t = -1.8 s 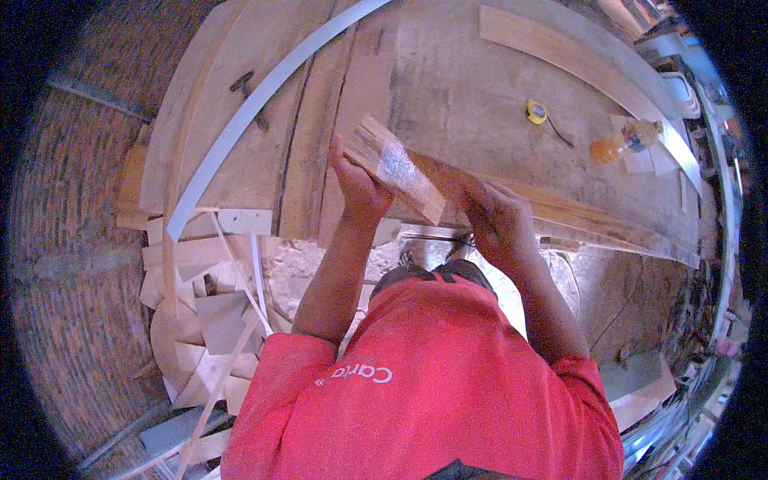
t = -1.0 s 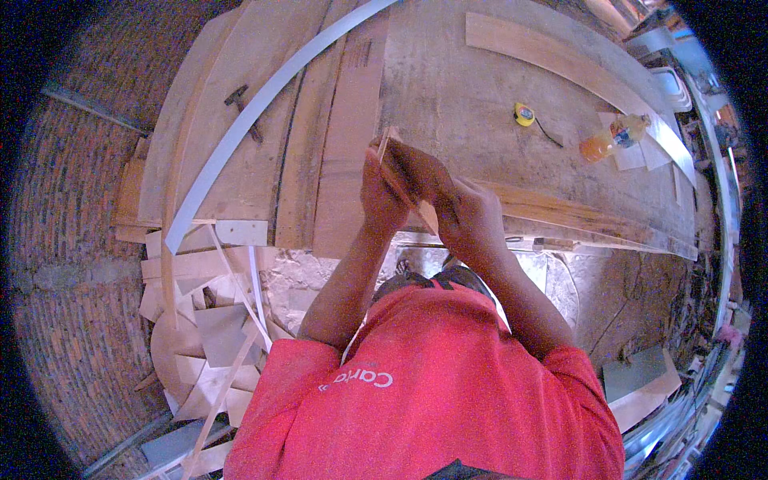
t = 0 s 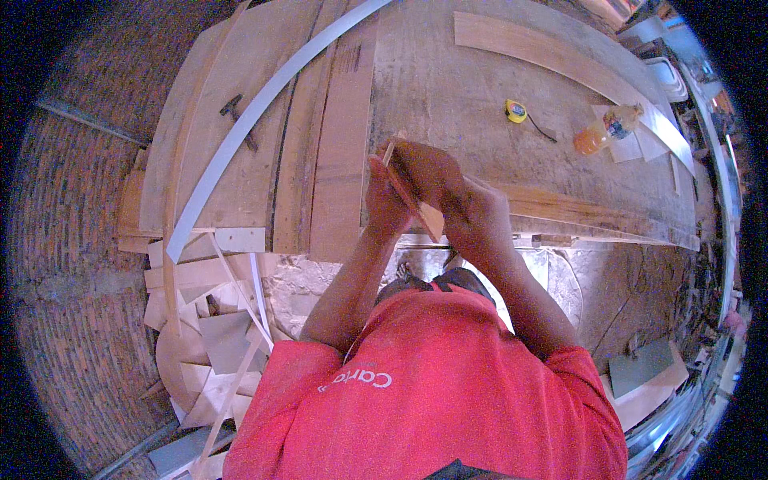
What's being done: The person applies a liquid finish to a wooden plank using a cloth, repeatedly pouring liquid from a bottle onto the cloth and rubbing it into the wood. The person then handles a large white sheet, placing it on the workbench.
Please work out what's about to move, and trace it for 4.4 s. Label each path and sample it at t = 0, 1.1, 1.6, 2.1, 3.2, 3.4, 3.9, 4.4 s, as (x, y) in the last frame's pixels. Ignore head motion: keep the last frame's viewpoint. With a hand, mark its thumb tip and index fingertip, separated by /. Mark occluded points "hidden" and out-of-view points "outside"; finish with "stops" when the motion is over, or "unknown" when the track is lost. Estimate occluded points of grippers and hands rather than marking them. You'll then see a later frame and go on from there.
small glossy wooden board: (410, 196) (418, 228) (401, 227) (404, 223) (413, 209) (411, 205) (421, 196) (416, 183)
thin laminate spreader card: (428, 170) (445, 174) (457, 184) (475, 188) (448, 190) (454, 217) (442, 182) (441, 228)
left hand: (362, 161)/(400, 140) (384, 138)/(439, 152) (407, 148)/(442, 165) (414, 146)/(444, 168) (399, 131)/(434, 145) (393, 131)/(426, 145) (391, 118)/(429, 130) (376, 117)/(407, 115)
right hand: (444, 196)/(444, 190) (480, 186)/(451, 165) (482, 193)/(458, 175) (498, 196)/(481, 181) (482, 198)/(460, 182) (486, 224)/(463, 210) (471, 194)/(456, 178) (475, 235)/(449, 220)

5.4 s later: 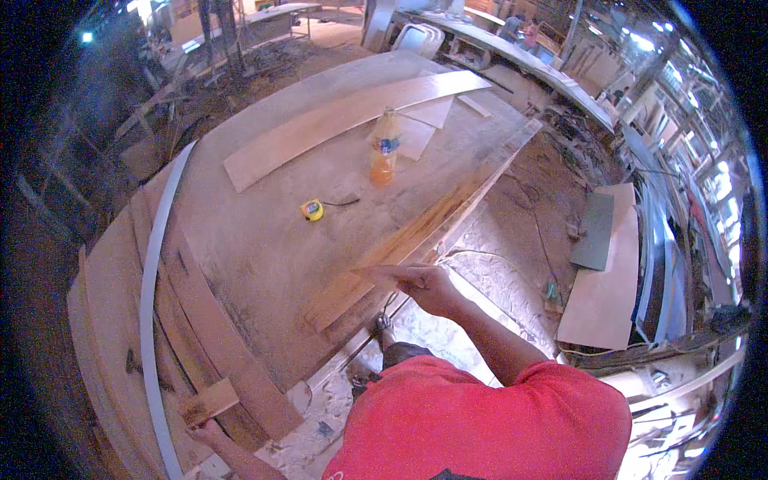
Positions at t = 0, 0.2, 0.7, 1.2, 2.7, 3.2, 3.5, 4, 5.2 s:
thin laminate spreader card: (384, 276) (394, 265) (428, 120) (374, 120) hidden hidden hidden (377, 141) (377, 141)
long narrow orange-brown wooden strip: (432, 220) (432, 220) (432, 220) (432, 220) (432, 220) (432, 220) (476, 180) (484, 169) (463, 173)
left hand: (190, 405)/(187, 412) (191, 418)/(188, 425) (200, 422)/(195, 426) (260, 318)/(246, 321) (469, 205)/(446, 171) (485, 194)/(462, 165) (470, 207)/(453, 181) (475, 209)/(456, 185) (443, 203)/(424, 181)
right hand: (398, 283)/(388, 271) (405, 280)/(399, 265) (430, 139)/(419, 124) (386, 142)/(374, 118) (535, 328)/(534, 325) (524, 305)/(520, 307) (532, 229)/(531, 232) (509, 170)/(494, 153) (487, 159)/(479, 150)

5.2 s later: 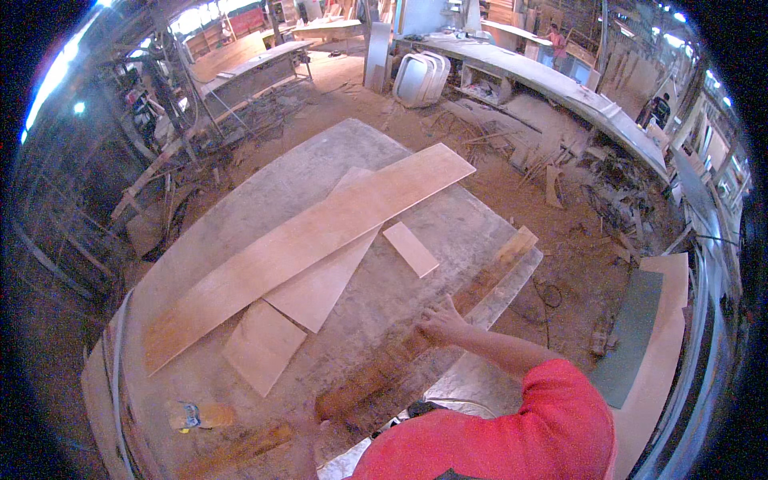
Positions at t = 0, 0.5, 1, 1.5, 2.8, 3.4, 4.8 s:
long narrow orange-brown wooden strip: (366, 379) (333, 380) (325, 374) (330, 365) (337, 346) stops
left hand: (327, 419)/(309, 387) (330, 402)/(308, 370) (322, 399)/(302, 367) (311, 407)/(293, 374) (422, 389)/(418, 388) (557, 336)/(561, 324) (530, 239)/(522, 238)
right hand: (427, 336)/(415, 321) (423, 320)/(410, 302) (410, 310)/(396, 293) (401, 320)/(390, 304) (493, 457)/(495, 454) (564, 375)/(565, 373) (535, 203)/(532, 204)

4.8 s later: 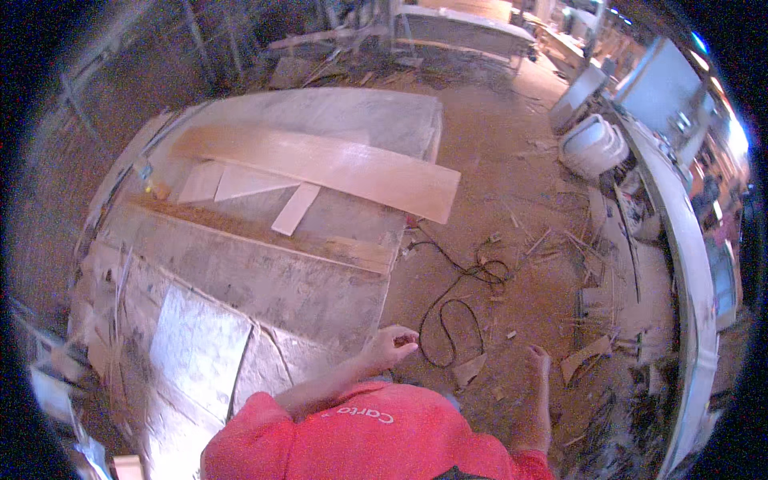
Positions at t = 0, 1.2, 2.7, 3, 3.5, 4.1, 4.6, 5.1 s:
long wide pale plywood plank: (310, 158) (321, 162) (298, 255) (261, 298) (232, 280) (223, 271) (287, 284) (287, 284)
left hand: (421, 346)/(421, 336) (359, 268)/(359, 270) (291, 311)/(306, 297) (251, 319)/(267, 308) (222, 288)/(235, 285) (226, 276)/(239, 275) (236, 305)/(237, 311) (364, 381)/(369, 380)
right hand: (539, 352)/(539, 349) (475, 223)/(468, 220) (528, 355)/(523, 353) (501, 363)/(497, 362) (434, 354)/(435, 353) (433, 337)/(432, 339) (466, 396)/(467, 398) outside

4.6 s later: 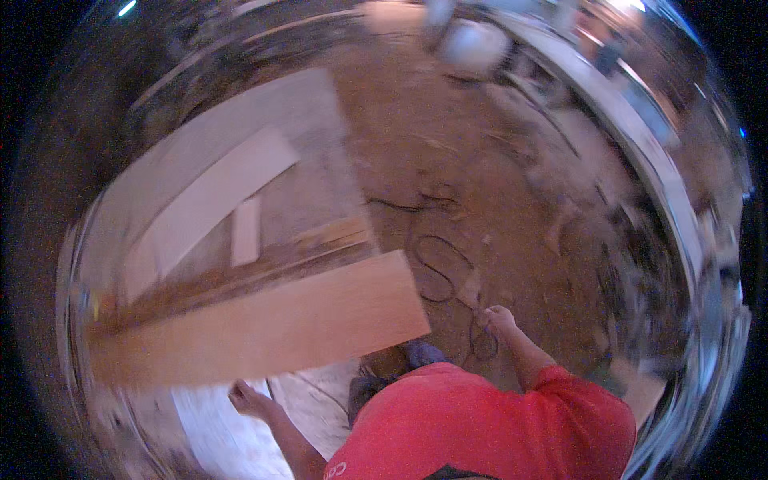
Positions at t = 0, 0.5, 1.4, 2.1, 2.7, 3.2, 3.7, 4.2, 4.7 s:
left hand: (237, 378)/(241, 382) (409, 356)/(411, 353) (540, 398)/(540, 395) (527, 421)/(527, 415) (508, 420)/(507, 416) (516, 444)/(515, 438) outside unknown
right hand: (482, 313)/(482, 314) (447, 454)/(446, 456) outside outside outside outside outside unknown

